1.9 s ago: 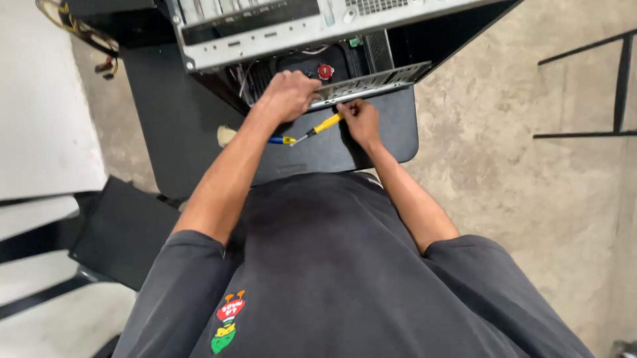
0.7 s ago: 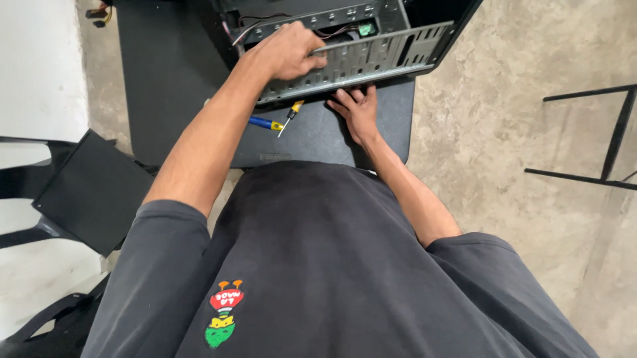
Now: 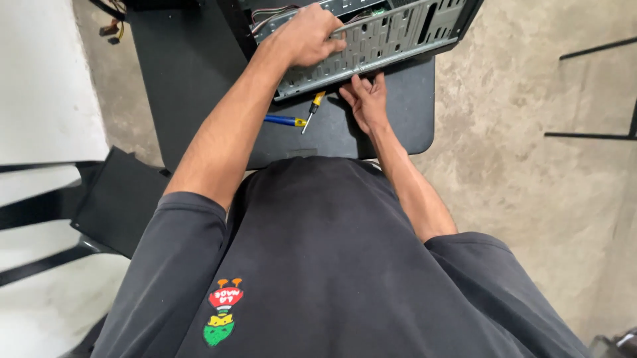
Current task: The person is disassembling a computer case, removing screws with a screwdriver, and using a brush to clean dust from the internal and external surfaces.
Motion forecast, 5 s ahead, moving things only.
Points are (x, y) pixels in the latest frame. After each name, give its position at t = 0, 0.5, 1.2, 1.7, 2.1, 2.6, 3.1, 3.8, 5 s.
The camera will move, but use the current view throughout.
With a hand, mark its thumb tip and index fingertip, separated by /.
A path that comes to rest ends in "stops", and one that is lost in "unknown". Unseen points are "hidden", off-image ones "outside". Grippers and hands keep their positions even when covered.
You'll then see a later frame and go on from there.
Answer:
open black and gray computer case: (348, 25) (338, 20) (342, 28) (358, 48) (361, 59) stops
yellow-handled screwdriver: (315, 105) (315, 105) (321, 103) (407, 71) (395, 59) (389, 61) (385, 57) (382, 58) (378, 57)
left hand: (347, 44)/(325, 42) (346, 45)/(323, 43) (345, 56)/(333, 54) (344, 58)/(331, 57) (344, 55)/(332, 62) (343, 58)/(337, 62) (380, 58)/(390, 51) (386, 61)/(380, 43) (375, 62)/(369, 28)
right hand: (353, 77)/(365, 67) (351, 79)/(362, 70) (316, 102)/(327, 104) (389, 75)/(403, 69) (378, 62)/(389, 56) (372, 65)/(383, 59) (371, 60)/(379, 57) (382, 60)/(382, 50) (357, 63)/(396, 58)

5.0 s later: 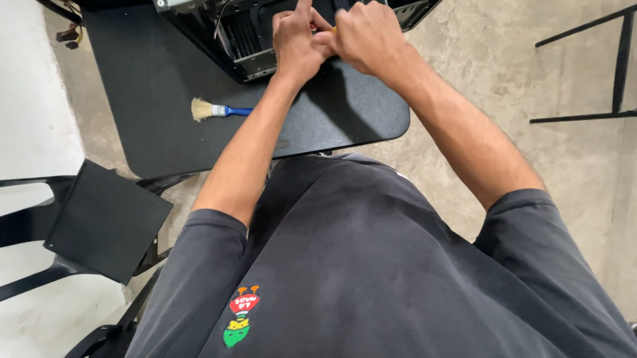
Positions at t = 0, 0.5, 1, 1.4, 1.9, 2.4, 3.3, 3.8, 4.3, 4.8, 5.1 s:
yellow-handled screwdriver: (334, 32) (332, 39) (330, 40) (339, 42) (297, 50) (250, 56) (244, 55) (241, 50) (242, 53) (242, 43) (232, 42)
left hand: (333, 39)/(321, 1) (346, 39)/outside (337, 44)/outside (343, 45)/outside (265, 6)/(285, 3) (219, 15)/(267, 14) (200, 30)/(256, 20) (240, 61)/(215, 18) (253, 51)/(208, 21) (247, 45)/(212, 17) (238, 43)/(198, 12)
right hand: (314, 41)/(354, 33) (337, 34)/(326, 17) (332, 35)/(315, 16) (345, 38)/(343, 37) (297, 44)/(296, 32) (254, 51)/(247, 46) (250, 49)/(241, 46) (249, 51)/(234, 37) (256, 61)/(243, 36) (233, 50)/(256, 39) (244, 45)/(233, 26)

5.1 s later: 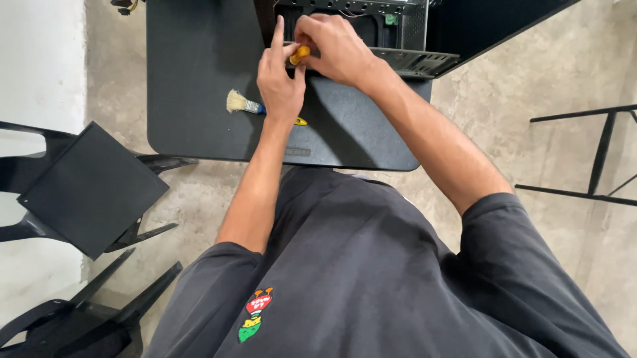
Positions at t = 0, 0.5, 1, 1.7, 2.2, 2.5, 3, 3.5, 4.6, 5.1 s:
open black and gray computer case: (390, 25) (390, 25) (390, 25) (390, 25) (390, 25) (390, 25) outside (353, 10) (350, 7) (346, 14)
yellow-handled screwdriver: (298, 56) (297, 44) (290, 46) (289, 40) (299, 48) (324, 121) (313, 107) stops
left hand: (299, 58)/(279, 23) (294, 49)/(283, 26) (288, 56)/(275, 24) (294, 44)/(273, 13) (281, 77)/(263, 65) (311, 99)/(309, 91) (336, 37)/(325, 37) (341, 39)/(331, 39) (341, 36)/(333, 38) (340, 37)/(328, 40)
right hand: (306, 61)/(304, 42) (288, 55)/(301, 41) (295, 45)/(296, 37) (298, 34)/(291, 34) (324, 36)/(323, 23) (344, 118)/(348, 115) (346, 79)/(345, 82) (340, 75)/(343, 71) (339, 80)/(349, 83) (348, 77)/(347, 79)

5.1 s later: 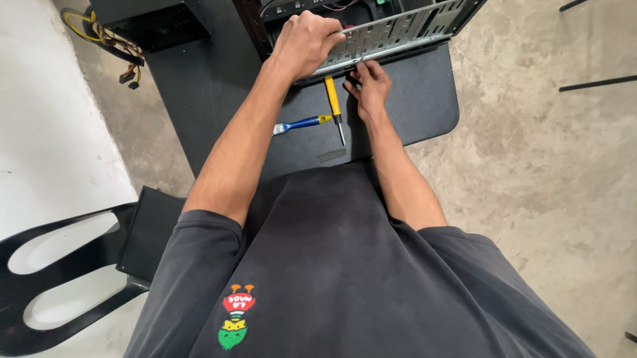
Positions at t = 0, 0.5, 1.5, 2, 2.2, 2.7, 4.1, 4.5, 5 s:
open black and gray computer case: (353, 22) (355, 29) (350, 31) (348, 22) (346, 19) (346, 11) (347, 6) stops
left hand: (343, 32)/(331, 40) (343, 31)/(336, 33) (334, 41)/(315, 45) (328, 43)/(328, 45) (327, 43)/(327, 49) (326, 42)/(325, 46) (353, 93)/(356, 67) (356, 78)/(351, 68) (354, 81)/(350, 71)

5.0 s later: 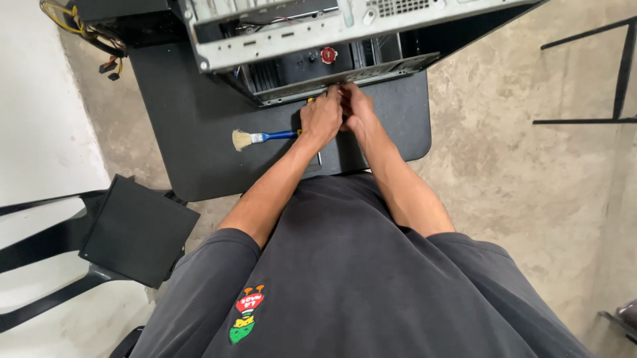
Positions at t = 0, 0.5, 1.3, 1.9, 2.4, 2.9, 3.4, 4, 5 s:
open black and gray computer case: (333, 38) (333, 38) (333, 38) (353, 44) (351, 58) (349, 51) stops
left hand: (338, 104)/(336, 93) (339, 99)/(338, 83) (326, 111)/(330, 88) (309, 79)/(315, 79) (309, 75)/(312, 77) (313, 73)/(311, 75) (316, 73)/(309, 78) (316, 73)/(307, 78) (282, 141)/(287, 117)
right hand: (342, 84)/(337, 90) (350, 76)/(338, 84) (346, 78)/(341, 85) (348, 92)/(353, 86) (295, 130)/(291, 121) (290, 132)/(284, 117) (291, 132)/(286, 114) (287, 116)/(284, 115) (294, 101)/(291, 106)

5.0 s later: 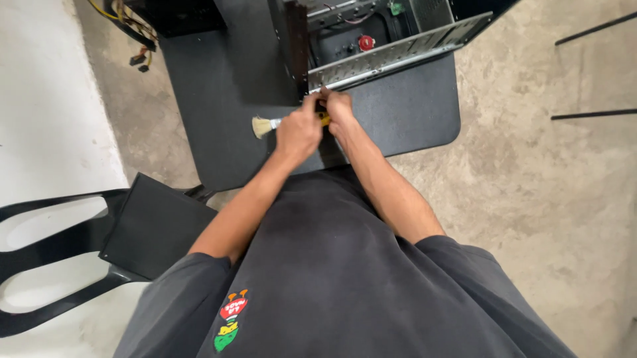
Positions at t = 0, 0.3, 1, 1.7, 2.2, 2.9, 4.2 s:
open black and gray computer case: (380, 32) (380, 36) (384, 33) (392, 11) stops
left hand: (314, 120)/(319, 96) (312, 117)/(310, 90) (315, 118)/(306, 93) (320, 113)/(306, 81) (323, 104)/(304, 74) (323, 101)/(306, 73) (316, 89)/(301, 67)
right hand: (321, 87)/(316, 93) (320, 88)/(318, 94) (328, 93)/(319, 82) (321, 94)/(314, 73) (327, 92)/(315, 74) (330, 92)/(314, 69) (325, 81)/(309, 65)

